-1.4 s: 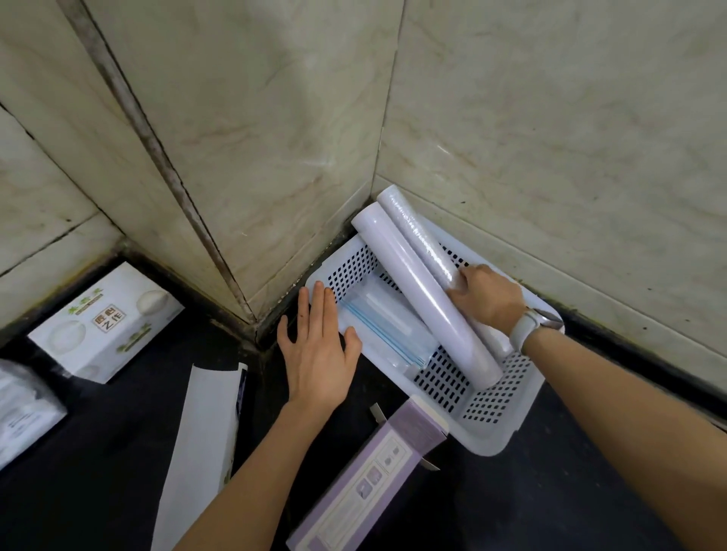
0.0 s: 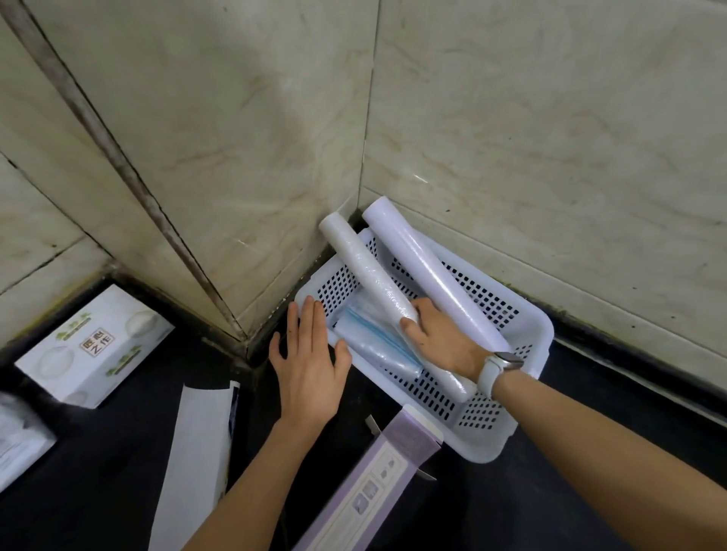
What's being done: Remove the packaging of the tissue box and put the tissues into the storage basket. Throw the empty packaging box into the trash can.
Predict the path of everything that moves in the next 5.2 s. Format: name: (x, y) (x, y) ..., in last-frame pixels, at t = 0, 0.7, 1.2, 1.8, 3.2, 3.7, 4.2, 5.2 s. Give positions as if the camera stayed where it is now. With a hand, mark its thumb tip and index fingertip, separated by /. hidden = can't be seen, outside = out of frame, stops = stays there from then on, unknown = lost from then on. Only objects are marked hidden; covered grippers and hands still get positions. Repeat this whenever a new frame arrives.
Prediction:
thin shiny white plastic roll: (396, 307) (412, 295) (418, 302) (418, 302) (418, 302) (418, 302) (418, 302) hidden
soft crumpled white tissue pack: (16, 439) (16, 439) (16, 439) (16, 439) (71, 326) (65, 333) (65, 333) hidden
long white printed packaging sleeve: (193, 475) (193, 475) (193, 475) (193, 475) (193, 475) (226, 498) (223, 515) hidden
long purple cardboard box: (366, 492) (366, 492) (366, 492) (366, 492) (366, 492) (366, 492) (374, 505) hidden
left hand: (337, 338)/(314, 303) (336, 338)/(315, 304) (338, 335)/(314, 298) outside (88, 517)/(36, 474) outside/(168, 488) outside/(175, 519) unknown
right hand: (397, 315)/(402, 315) (420, 325)/(431, 304) (426, 337)/(418, 295) (77, 537)/(48, 503) (85, 355)/(65, 320) (315, 505)/(333, 457) outside/(363, 496) unknown

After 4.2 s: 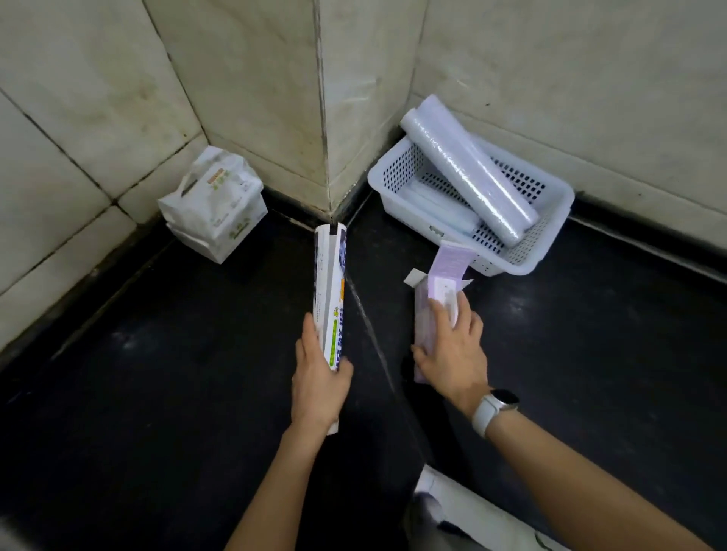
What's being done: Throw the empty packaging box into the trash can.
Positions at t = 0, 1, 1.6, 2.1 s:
long white printed packaging sleeve: (329, 324) outside outside outside
long purple cardboard box: (437, 318) outside hidden outside
left hand: (346, 355)/(307, 309) outside outside outside
right hand: (417, 346)/(433, 302) outside unknown

